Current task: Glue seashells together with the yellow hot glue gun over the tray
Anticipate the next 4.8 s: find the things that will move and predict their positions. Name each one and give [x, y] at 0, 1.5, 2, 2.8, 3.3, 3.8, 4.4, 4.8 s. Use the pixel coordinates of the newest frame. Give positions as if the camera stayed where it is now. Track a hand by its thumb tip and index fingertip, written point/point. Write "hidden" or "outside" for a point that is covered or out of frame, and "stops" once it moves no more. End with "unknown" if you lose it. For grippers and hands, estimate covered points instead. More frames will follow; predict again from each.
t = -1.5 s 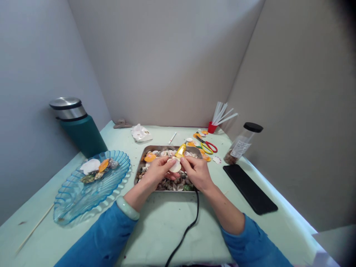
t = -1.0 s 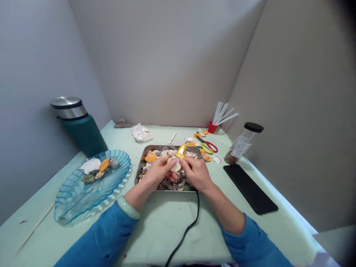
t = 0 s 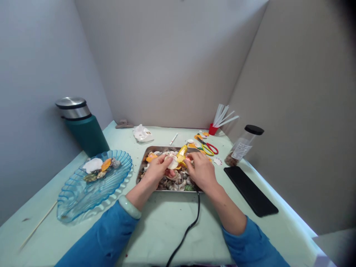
yellow hot glue gun: [182, 154] [192, 152] [187, 156] stops
white seashells joined together: [172, 162] [167, 157] [166, 157] [166, 157] [166, 157] [165, 156] [163, 154] [163, 154]
left hand: [175, 158]/[174, 163] [168, 154]/[165, 156] [167, 153]/[164, 157] [167, 153]/[164, 157] [168, 153]/[164, 157] [167, 154]/[164, 156] [166, 153]/[162, 154] [164, 152]/[161, 153]
right hand: [186, 160]/[188, 159] [186, 159]/[182, 163] [182, 166]/[184, 173] stops

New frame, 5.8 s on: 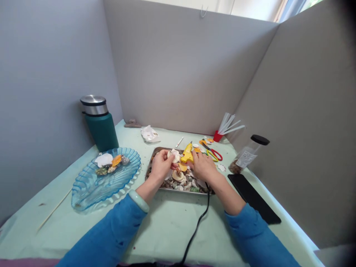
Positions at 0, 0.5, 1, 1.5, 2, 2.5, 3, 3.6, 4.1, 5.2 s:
white seashells joined together: [174, 156] [177, 158] [180, 160] [181, 161] stops
left hand: [176, 155]/[173, 155] [180, 157]/[176, 157] [184, 160]/[181, 162] [182, 160]/[182, 164] [182, 160]/[183, 164] [183, 160]/[180, 167] [183, 161]/[183, 165] [184, 160]/[184, 165] [183, 159]/[182, 163] [185, 160]/[183, 166]
right hand: [192, 164]/[194, 153] [181, 165]/[183, 168] [184, 163]/[186, 169] [187, 161]/[188, 165] [187, 161]/[189, 167] stops

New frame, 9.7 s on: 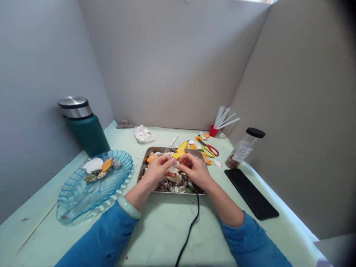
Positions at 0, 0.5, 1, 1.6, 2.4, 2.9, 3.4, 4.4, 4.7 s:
right hand: [178, 166]/[181, 165] [181, 161]/[181, 165] [181, 162]/[181, 165] [181, 162]/[182, 166] [179, 164]/[181, 167] [181, 162]/[182, 170] [181, 161]/[183, 169] stops

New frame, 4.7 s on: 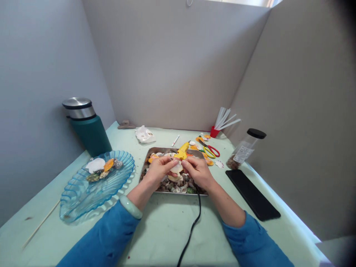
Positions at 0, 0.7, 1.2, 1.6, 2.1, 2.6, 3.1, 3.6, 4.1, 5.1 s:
yellow hot glue gun: [182, 152] [182, 152] [182, 152] [182, 152] [182, 152] [182, 152] [183, 154] [186, 152] [195, 147] [188, 155]
white seashells joined together: [176, 167] [175, 166] [176, 166] [175, 166] [177, 167] [177, 166] [170, 161] [169, 159] stops
left hand: [181, 161]/[181, 161] [177, 156]/[178, 160] [177, 157]/[179, 161] [178, 157]/[179, 162] [180, 162]/[180, 162] [180, 161]/[179, 162] [173, 156]/[172, 156] [172, 155]/[170, 159] stops
right hand: [183, 162]/[186, 171] [183, 162]/[185, 170] [183, 162]/[185, 171] [183, 163]/[185, 172] [183, 162]/[185, 171] [183, 162]/[185, 171] [184, 163]/[188, 158] [190, 158]/[190, 150] [192, 155]/[188, 153] [184, 166]/[181, 164]

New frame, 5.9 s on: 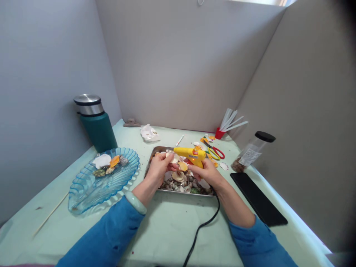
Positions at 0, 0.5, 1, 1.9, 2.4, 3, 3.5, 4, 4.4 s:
left hand: [176, 154]/[175, 158] [172, 152]/[173, 156] [168, 151]/[171, 155] [171, 151]/[172, 155] [172, 151]/[173, 156] [172, 151]/[173, 156] [172, 152]/[175, 155] [168, 150]/[170, 153] [169, 150]/[170, 153]

